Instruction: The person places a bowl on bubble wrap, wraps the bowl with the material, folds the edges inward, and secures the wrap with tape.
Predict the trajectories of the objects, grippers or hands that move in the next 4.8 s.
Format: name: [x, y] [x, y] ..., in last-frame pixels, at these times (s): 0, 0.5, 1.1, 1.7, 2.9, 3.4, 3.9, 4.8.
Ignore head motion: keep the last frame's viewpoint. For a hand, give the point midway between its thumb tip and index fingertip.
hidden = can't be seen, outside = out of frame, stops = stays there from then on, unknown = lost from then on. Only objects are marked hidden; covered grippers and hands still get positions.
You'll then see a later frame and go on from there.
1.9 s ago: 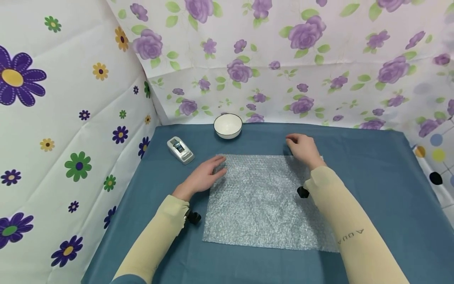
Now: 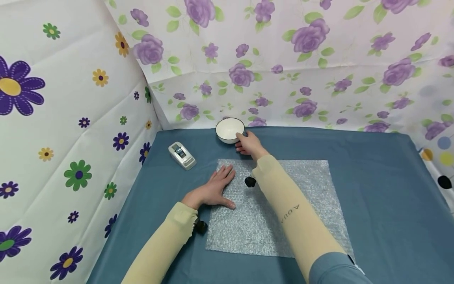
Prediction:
white bowl with dark rim: [230, 130] [230, 130] [231, 131] [249, 140] [282, 187] [280, 189] stops
right hand: [240, 132] [237, 133] [237, 136] [256, 144] [292, 186] [290, 189] stops

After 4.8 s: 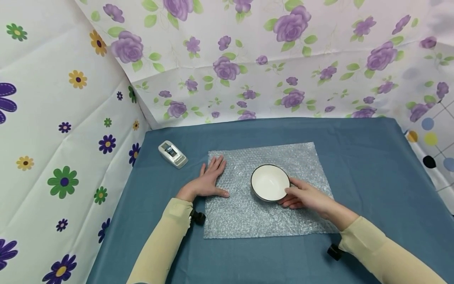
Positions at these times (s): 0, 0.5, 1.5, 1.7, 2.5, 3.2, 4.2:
right hand: [280, 182] [281, 179] [287, 180] [293, 184] [328, 206] [327, 206] [330, 212]

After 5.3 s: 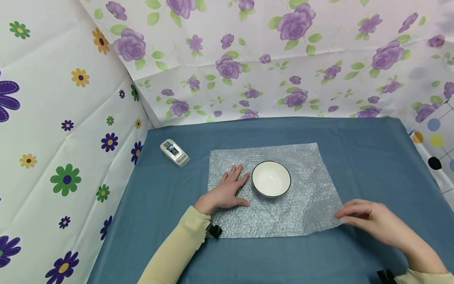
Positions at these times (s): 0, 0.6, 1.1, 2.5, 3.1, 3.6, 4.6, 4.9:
bubble wrap sheet: [267, 193] [267, 193] [267, 192] [260, 193] [259, 193] stops
right hand: [333, 215] [327, 193] [327, 190] [288, 173] [283, 168] [278, 166] [269, 168] [269, 169]

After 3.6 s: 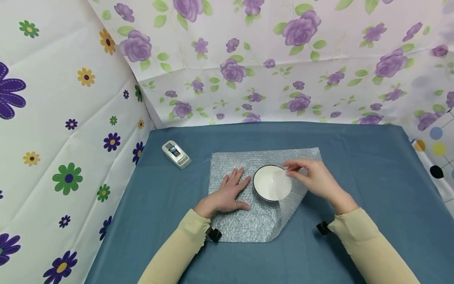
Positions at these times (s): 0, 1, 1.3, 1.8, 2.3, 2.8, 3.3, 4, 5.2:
right hand: [280, 170] [270, 171] [271, 173] [276, 174] [276, 174] [273, 175] [272, 175] [278, 161] [312, 150]

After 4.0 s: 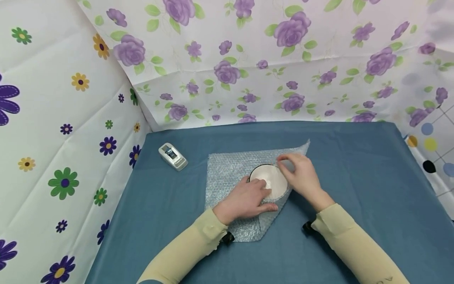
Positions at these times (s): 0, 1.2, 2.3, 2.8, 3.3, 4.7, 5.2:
right hand: [274, 160] [307, 149] [311, 144] [312, 148] [314, 148] [313, 145] [314, 144]

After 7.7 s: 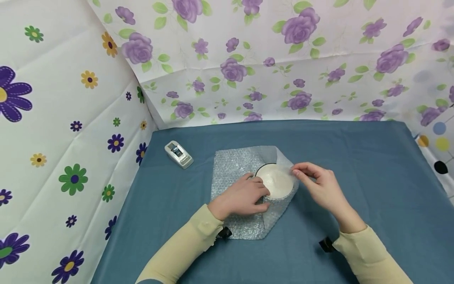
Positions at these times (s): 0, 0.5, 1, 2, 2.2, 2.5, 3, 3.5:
left hand: [265, 198] [264, 198] [263, 196] [259, 188] [258, 188] [257, 190] stops
right hand: [288, 170] [281, 180] [271, 189] [264, 190] [266, 188] [273, 178] [277, 165] [278, 166]

